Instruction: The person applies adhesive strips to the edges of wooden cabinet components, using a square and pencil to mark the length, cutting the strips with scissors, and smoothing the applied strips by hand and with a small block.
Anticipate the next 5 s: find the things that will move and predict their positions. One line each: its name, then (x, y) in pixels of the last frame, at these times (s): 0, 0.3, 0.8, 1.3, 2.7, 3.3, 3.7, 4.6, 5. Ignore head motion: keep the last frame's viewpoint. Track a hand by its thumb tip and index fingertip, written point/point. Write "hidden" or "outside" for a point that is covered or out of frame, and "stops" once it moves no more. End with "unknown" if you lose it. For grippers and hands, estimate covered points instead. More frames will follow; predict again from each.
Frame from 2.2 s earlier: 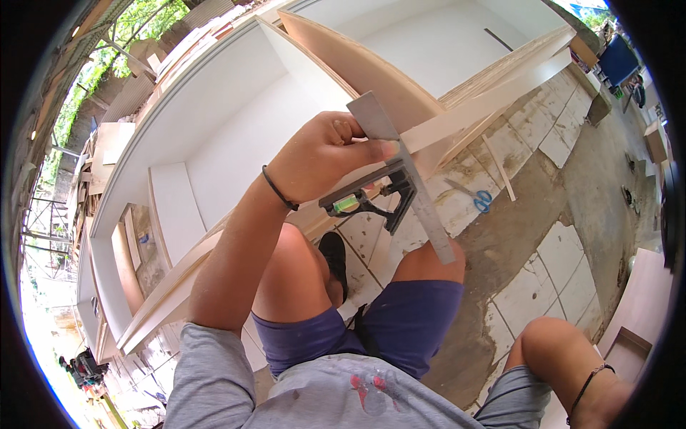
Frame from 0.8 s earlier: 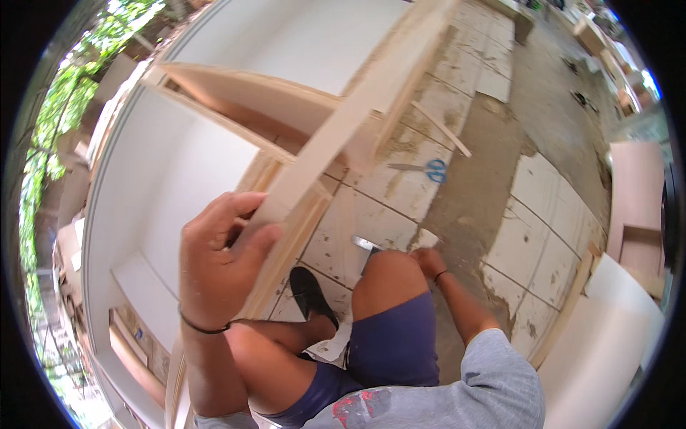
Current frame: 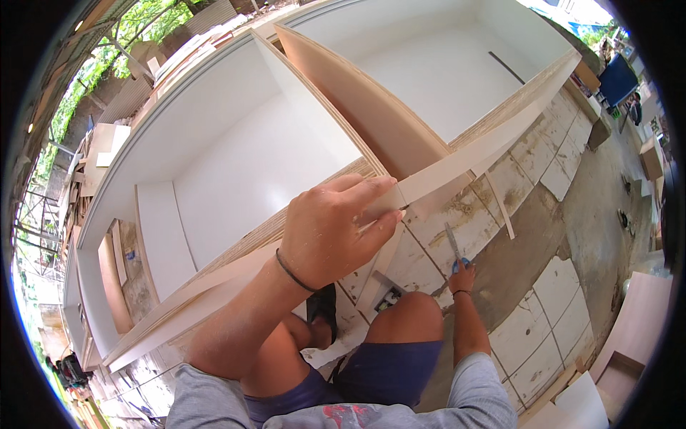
blue-handled scissors: (458, 254) (462, 265) hidden (456, 402) (441, 361) (441, 363) (437, 367) (439, 378) (440, 383)
long beige edge banding strip: (382, 201) (391, 204) (292, 265) (402, 256) (406, 295) (407, 297) (405, 300) (412, 305) (414, 307)
left hand: (392, 216)/(388, 184) (405, 215)/(401, 184) (414, 237)/(409, 209) (417, 268)/(412, 230) (401, 309)/(406, 274) (397, 310)/(403, 279) (397, 313)/(403, 282) (401, 316)/(408, 288) (403, 319)/(410, 290)
right hand: (456, 271)/(460, 259) (464, 265)/(469, 258) (433, 337)/(440, 289) (428, 370)/(428, 301) (419, 395)/(423, 324) (419, 399)/(423, 328) (415, 404)/(420, 330) (414, 390)/(423, 335) (414, 388)/(423, 337)

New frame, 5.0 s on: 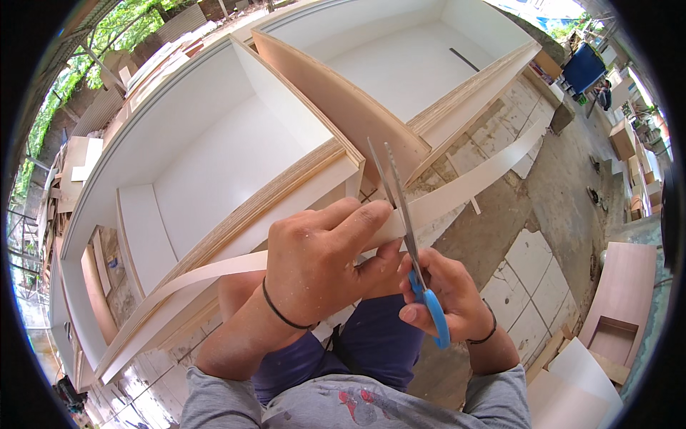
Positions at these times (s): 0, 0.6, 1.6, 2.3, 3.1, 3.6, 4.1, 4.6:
blue-handled scissors: (415, 261) (410, 261) (410, 258) (412, 256) (409, 254) (408, 258) (415, 228) (399, 264)
long beige edge banding strip: (386, 230) (384, 230) (387, 229) (390, 227) (387, 225) (387, 230) (266, 264) (213, 262)
left hand: (379, 245)/(380, 211) (378, 246)/(379, 211) (380, 250)/(381, 214) (382, 246)/(380, 212) (379, 245)/(377, 210) (382, 249)/(380, 216) (395, 242)/(395, 207) (399, 210)/(404, 176)
right hand: (399, 315)/(400, 271) (398, 329)/(397, 267) (396, 315)/(398, 271) (394, 311)/(401, 269) (393, 310)/(397, 267) (389, 310)/(400, 275) (404, 256)/(417, 238) (437, 260)/(439, 257)

